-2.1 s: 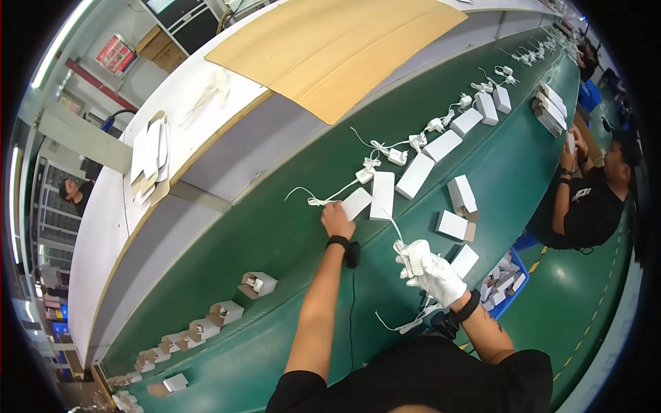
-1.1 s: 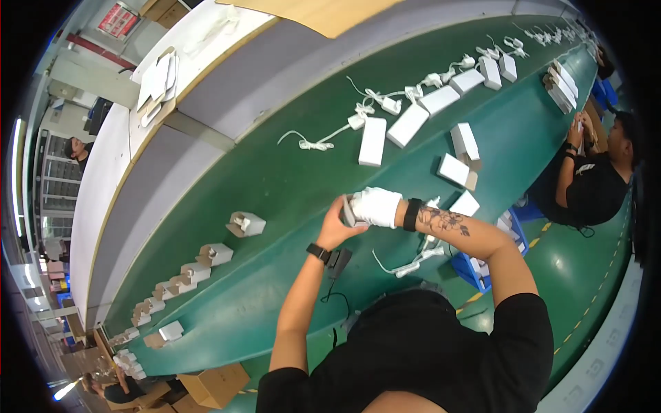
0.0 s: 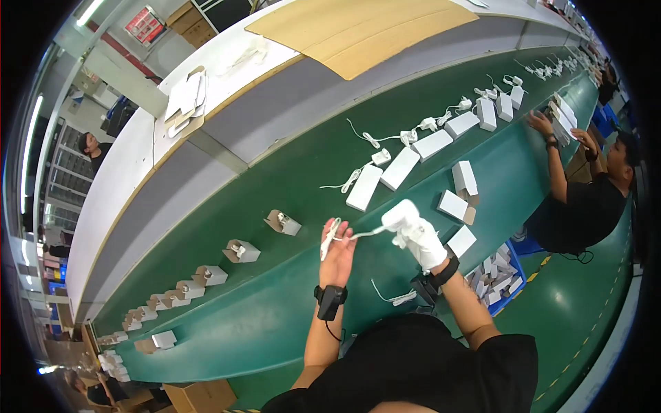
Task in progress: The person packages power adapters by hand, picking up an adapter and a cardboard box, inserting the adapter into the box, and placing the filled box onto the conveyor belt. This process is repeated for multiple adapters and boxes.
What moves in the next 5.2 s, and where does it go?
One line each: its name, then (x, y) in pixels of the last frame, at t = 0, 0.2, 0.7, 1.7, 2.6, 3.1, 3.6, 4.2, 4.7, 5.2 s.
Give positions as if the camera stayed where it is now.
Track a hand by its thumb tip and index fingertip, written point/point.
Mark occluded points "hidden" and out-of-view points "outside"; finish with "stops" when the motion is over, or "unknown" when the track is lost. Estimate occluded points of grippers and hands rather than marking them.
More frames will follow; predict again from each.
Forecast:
small white cardboard box: (364, 187) (364, 187) (364, 187) (333, 216) (333, 260) (290, 238) (232, 258) stops
white power adapter with cord: (400, 216) (379, 206) (384, 225) (390, 238) (345, 258) (290, 236) (230, 256) stops
white power adapter with cord: (381, 157) (381, 157) (381, 157) (381, 157) (381, 157) (339, 180) (323, 179) (334, 248) (329, 244) (361, 222)
left hand: (329, 231)/(330, 220) (365, 253)/(354, 233) (336, 242)/(327, 226) (347, 232)/(332, 209) (356, 274)/(348, 235) (315, 251)/(291, 231) (306, 256)/(308, 247) (329, 240)/(341, 233) (326, 242)/(336, 224) (359, 224)/(350, 208)
right hand: (397, 231)/(387, 221) (402, 201)/(377, 203) (385, 210)/(380, 209) (423, 241)/(404, 234) (359, 254)/(354, 248) (347, 194)/(347, 185) (342, 180)/(345, 170) (359, 240)/(355, 240) (340, 253)/(344, 243) (367, 236)/(368, 226)

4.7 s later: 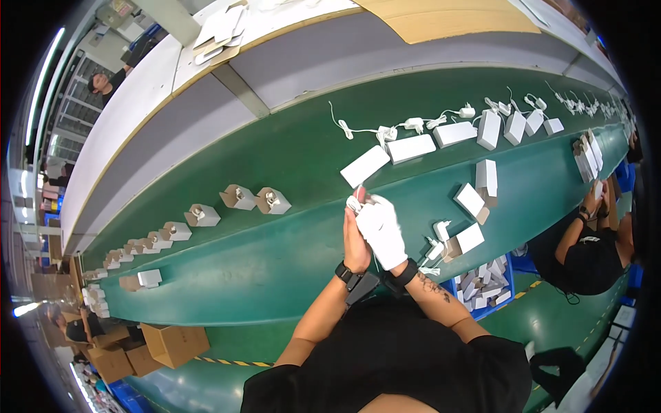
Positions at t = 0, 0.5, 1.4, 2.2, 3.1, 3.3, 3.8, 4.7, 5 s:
small white cardboard box: (365, 166) (365, 166) (361, 213) (279, 186) stops
white power adapter with cord: (364, 210) (397, 196) (376, 213) (278, 183) stops
white power adapter with cord: (386, 134) (386, 134) (386, 134) (359, 146) (422, 128) (411, 240) (436, 237) (457, 224) (480, 202)
left hand: (348, 206)/(360, 190) (383, 195)/(376, 177) (376, 240)/(377, 196) (301, 219)/(268, 205) (389, 229)/(397, 223) (376, 205)/(406, 201) (350, 224)/(367, 227) (367, 194)/(342, 176) (403, 179)/(381, 151)
right hand: (359, 220)/(364, 211) (388, 210)/(390, 200) (387, 221)/(394, 212) (356, 163)/(359, 157) (410, 130)/(408, 129) (400, 215)/(390, 223) (438, 234)/(423, 216) (448, 228)/(446, 214) (468, 224)/(467, 214)

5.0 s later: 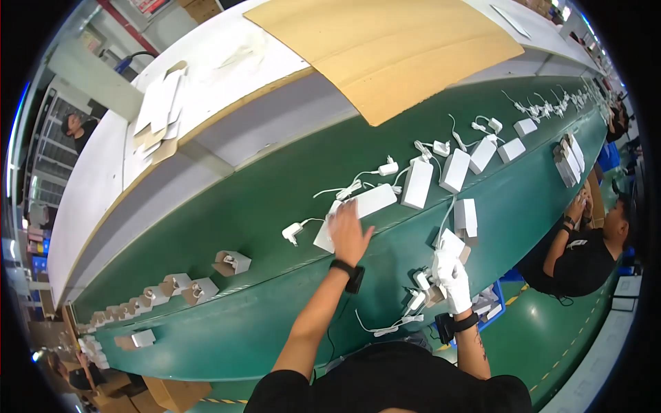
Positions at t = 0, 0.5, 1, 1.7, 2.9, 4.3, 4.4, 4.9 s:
small white cardboard box: (327, 231) (327, 231) (327, 231) (327, 231) (327, 231) (291, 318) (296, 316) (264, 276)
small white cardboard box: (374, 200) (350, 223) (325, 321) (222, 280) (192, 291) stops
white power adapter with cord: (448, 248) (432, 274) (344, 321) (223, 278) (185, 291) stops
white power adapter with cord: (292, 231) (292, 231) (292, 231) (261, 253) (318, 279) (293, 322) (287, 311) (267, 274)
left hand: (370, 225)/(345, 201) (356, 239)/(351, 207) (352, 301)/(349, 261) (253, 268)/(230, 261) (316, 250)/(332, 236) (324, 311)/(324, 270) (330, 311)/(326, 271) (309, 278)/(288, 256)
right hand: (440, 265)/(439, 253) (443, 275)/(416, 265) (355, 291)/(353, 280) (271, 245)/(266, 230) (340, 275)/(342, 268) (330, 295)/(327, 289) (330, 302)/(330, 293) (315, 252)/(309, 240)

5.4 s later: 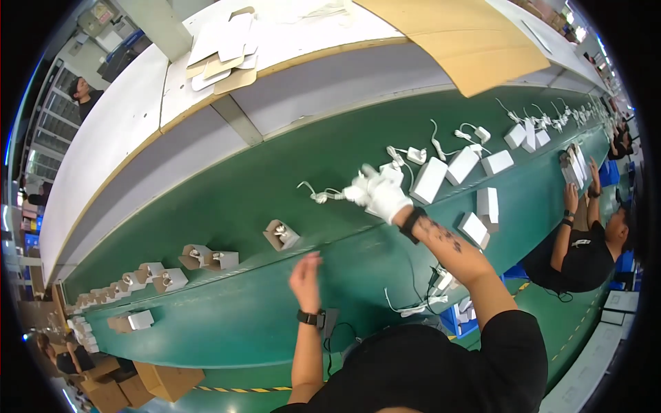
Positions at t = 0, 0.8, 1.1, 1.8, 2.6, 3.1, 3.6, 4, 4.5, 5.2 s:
small white cardboard box: (386, 186) (386, 186) (375, 192) (398, 264) (367, 272) (346, 254) (281, 237) (271, 259) stops
small white cardboard box: (429, 181) (429, 181) (429, 181) (429, 181) (429, 181) (429, 181) (429, 181) (429, 181) (429, 181) (376, 207)
white power adapter with cord: (356, 192) (431, 252) (447, 244) (498, 292) hidden hidden (280, 234) (270, 255) stops
white power adapter with cord: (397, 160) (397, 160) (397, 160) (397, 160) (397, 160) (397, 160) (348, 186) (371, 276) (421, 260) (418, 231)
left hand: (314, 260)/(306, 250) (378, 232)/(396, 223) (381, 216)/(367, 204) (377, 281)/(393, 244) (378, 280)/(369, 249) (366, 263)/(354, 242) (304, 242)/(286, 226) (340, 260)/(361, 254) (361, 250)/(369, 239) (376, 226)/(358, 210)
right hand: (358, 196)/(359, 186) (390, 248)/(389, 236) (411, 242)/(404, 235) (437, 255)/(415, 262) (382, 265)/(381, 261) (365, 259)/(359, 255) (346, 190)/(342, 177) (367, 264)/(366, 251) (401, 260)/(398, 244) (406, 227)/(403, 221)

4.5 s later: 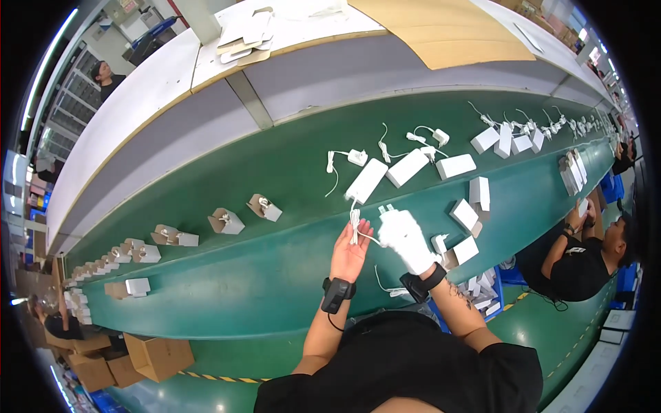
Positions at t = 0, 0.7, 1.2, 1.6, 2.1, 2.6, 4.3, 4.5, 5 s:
small white cardboard box: (366, 181) (363, 187) (369, 221) (360, 238) (267, 203) (224, 211) stops
small white cardboard box: (407, 167) (407, 167) (407, 167) (407, 167) (407, 167) (407, 167) (367, 220) (377, 236) (354, 241)
white power adapter with cord: (390, 220) (400, 201) (416, 201) (377, 238) (269, 198) (223, 208) stops
white power adapter with cord: (357, 157) (357, 157) (357, 157) (357, 157) (357, 157) (337, 191) (411, 236) (396, 236) (366, 245)
left hand: (348, 227)/(357, 218) (366, 209)/(351, 194) (360, 246)/(367, 212) (365, 260)/(364, 223) (292, 216)/(271, 199) (326, 229)/(346, 224) (354, 242)/(356, 208) (370, 261)/(372, 223) (362, 259)/(361, 224)
right hand: (382, 236)/(382, 221) (394, 213)/(393, 208) (411, 229)/(393, 218) (379, 237)/(375, 231) (335, 175)/(339, 164) (330, 206)/(342, 195) (403, 238)/(394, 229) (379, 244)/(376, 237) (384, 241)/(375, 245)

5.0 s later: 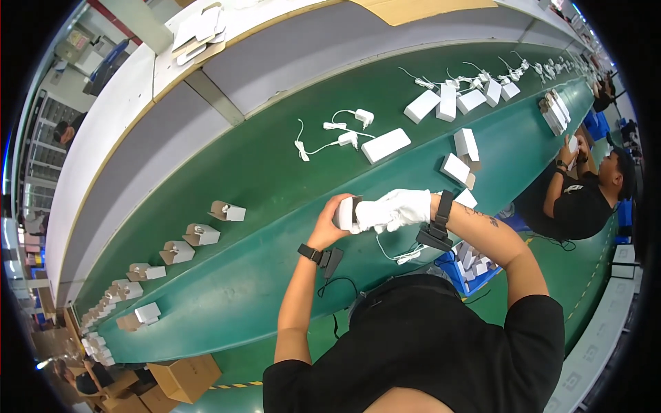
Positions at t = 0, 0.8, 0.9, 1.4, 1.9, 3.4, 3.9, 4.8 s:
small white cardboard box: (347, 214) (344, 212) (337, 209) (329, 221) (251, 190) stops
small white cardboard box: (385, 146) (385, 146) (385, 146) (385, 146) (385, 146) (385, 146) (360, 199) (346, 213)
white power adapter with cord: (359, 214) hidden hidden hidden (250, 186) stops
white power adapter with cord: (348, 138) (348, 138) (348, 138) (348, 138) (327, 161) (405, 188) (394, 184) hidden
left hand: (360, 232)/(351, 196) (364, 232)/(349, 199) (359, 230)/(341, 199) (349, 239)/(334, 220) (269, 217)/(243, 222) (375, 172)/(364, 157) (364, 217)/(362, 182) (356, 223)/(337, 197)
right hand: (378, 208)/(370, 215) (356, 217)/(354, 210) (354, 215)/(353, 209) (349, 226)/(349, 222) (326, 172)/(323, 170) (400, 192)/(396, 186) (408, 187)/(389, 179) (356, 214)/(351, 211)

